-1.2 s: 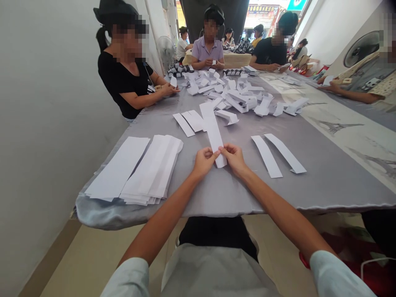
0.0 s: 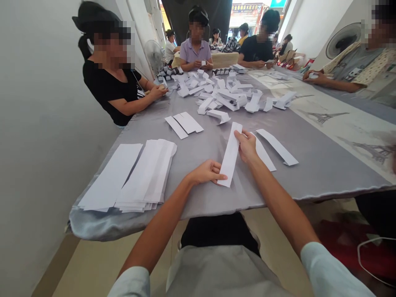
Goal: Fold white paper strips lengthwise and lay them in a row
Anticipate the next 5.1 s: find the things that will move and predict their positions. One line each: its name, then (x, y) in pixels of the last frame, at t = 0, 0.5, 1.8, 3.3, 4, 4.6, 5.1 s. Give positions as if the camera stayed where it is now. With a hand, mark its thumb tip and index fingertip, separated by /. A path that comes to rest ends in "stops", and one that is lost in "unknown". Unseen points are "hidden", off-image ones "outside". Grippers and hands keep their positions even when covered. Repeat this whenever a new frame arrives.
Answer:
white paper strip: (230, 154) (231, 150) (223, 143) (232, 143) (230, 144) (234, 141) (212, 135)
left hand: (229, 179)/(230, 176) (227, 172)/(225, 155) (213, 151)/(206, 150) (222, 162)/(213, 160) (223, 161)/(216, 160) (222, 160)/(216, 160) (216, 151)/(209, 155)
right hand: (234, 131)/(236, 129) (240, 130)/(239, 131) (240, 127)/(228, 131) (251, 122)/(251, 129) (229, 132)/(229, 137) (266, 120)/(252, 129) (214, 152)/(217, 153)

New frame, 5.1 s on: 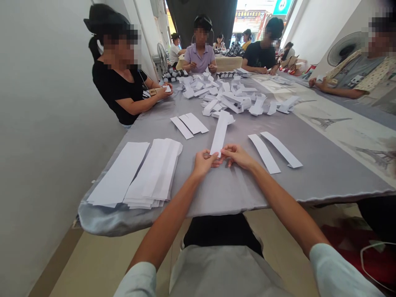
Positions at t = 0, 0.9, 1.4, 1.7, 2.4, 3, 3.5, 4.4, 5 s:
white paper strip: (220, 134) (248, 149) (253, 147) (266, 142) (271, 141) (275, 143) stops
white paper strip: (265, 153) (265, 153) (272, 144) (280, 141) (283, 138) (287, 144) stops
white paper strip: (283, 149) (283, 149) (283, 149) (291, 145) (299, 147) stops
white paper strip: hidden hidden hidden hidden (164, 162) (163, 162) (174, 161) (157, 162) (207, 158)
left hand: (222, 151)/(215, 154) (219, 159)/(221, 158) (193, 164)/(195, 158) (178, 166)/(172, 156) (172, 160)/(173, 151) (168, 158)/(173, 148) (181, 151)/(180, 134) (162, 155)/(161, 143) (217, 156)/(213, 146)
right hand: (220, 152)/(222, 153) (259, 162)/(254, 162) (263, 162)/(265, 160) (271, 156)/(274, 157) (271, 151)/(276, 142) (226, 144)/(225, 138) (221, 152)/(218, 150) (215, 157)/(213, 157) (218, 150)/(214, 155)

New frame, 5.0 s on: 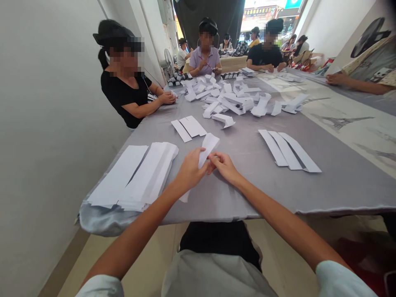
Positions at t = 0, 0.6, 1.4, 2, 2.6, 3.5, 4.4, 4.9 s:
white paper strip: (199, 163) (205, 165) (200, 156) (203, 149) (203, 149) (203, 136) stops
left hand: (209, 161)/(207, 151) (209, 156)/(206, 149) (202, 152)/(198, 150) (206, 155)/(204, 154) (208, 157)/(207, 154) (211, 161)/(208, 156) (208, 159)/(202, 155) (209, 161)/(204, 158)
right hand: (209, 155)/(208, 160) (210, 153)/(211, 158) (202, 171)/(201, 160) (203, 168)/(201, 160) (206, 162)/(209, 158) (209, 157)/(212, 157) (207, 160)/(213, 161) (208, 160)/(213, 161)

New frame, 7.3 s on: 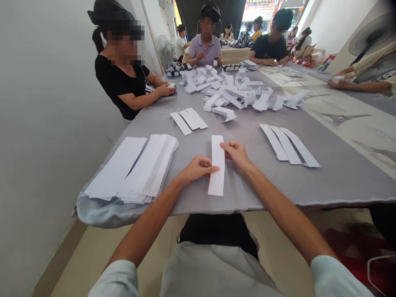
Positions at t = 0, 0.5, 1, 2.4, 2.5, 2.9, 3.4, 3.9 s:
white paper strip: (217, 164) (219, 168) (206, 179) (192, 149) (191, 148) (192, 146) (193, 147) (212, 140)
left hand: (221, 170)/(218, 172) (222, 170)/(220, 171) (211, 153)/(209, 159) (172, 141)/(170, 144) (173, 141)/(170, 144) (167, 139)/(169, 148) (164, 140)/(166, 140) (190, 147)/(190, 145)
right hand: (219, 144)/(221, 151) (221, 142)/(223, 146) (209, 155)/(213, 156) (212, 155)/(217, 159) (215, 151)/(219, 154) (218, 149)/(222, 152) (217, 150)/(220, 154) (223, 147)/(223, 144)

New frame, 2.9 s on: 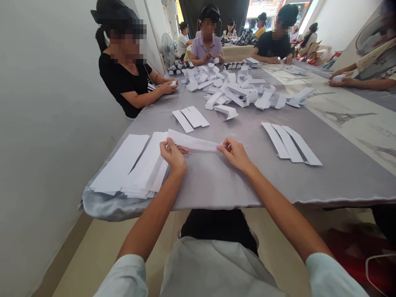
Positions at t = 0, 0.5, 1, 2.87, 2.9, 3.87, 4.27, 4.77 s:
white paper strip: (194, 143) (194, 144) (213, 137) (192, 121) stops
white paper strip: hidden hidden hidden (153, 165) (154, 165) (193, 141) (214, 151) (206, 157)
left hand: (169, 136)/(171, 144) (166, 136)/(168, 136) (191, 144)/(192, 142) (199, 151)/(204, 150) (199, 151)/(204, 150) unknown
right hand: (219, 146)/(223, 149) (218, 147)/(221, 151) (224, 144)/(225, 141) (144, 162)/(155, 146) (142, 163)/(156, 145) (189, 136)/(188, 126) (208, 144)/(205, 138) (204, 147)/(202, 133)

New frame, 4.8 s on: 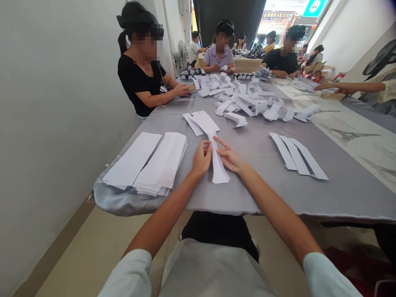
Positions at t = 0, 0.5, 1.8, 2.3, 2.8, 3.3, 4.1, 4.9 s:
white paper strip: (217, 160) (213, 157) (218, 157) (218, 159) (218, 163) (233, 149) (239, 141) (240, 131)
left hand: (211, 147)/(211, 144) (212, 147)/(211, 143) (221, 155)/(215, 147) (221, 157)/(221, 151) (223, 162)/(223, 160) (223, 164)/(221, 163) (215, 150)/(211, 150) (215, 147)/(213, 153)
right hand: (216, 150)/(214, 137) (215, 150)/(218, 136) (218, 145)/(218, 146) (217, 145)/(216, 145) (226, 137)/(225, 141) (250, 127)/(247, 133) (232, 136)/(232, 142) (215, 150)/(216, 149)

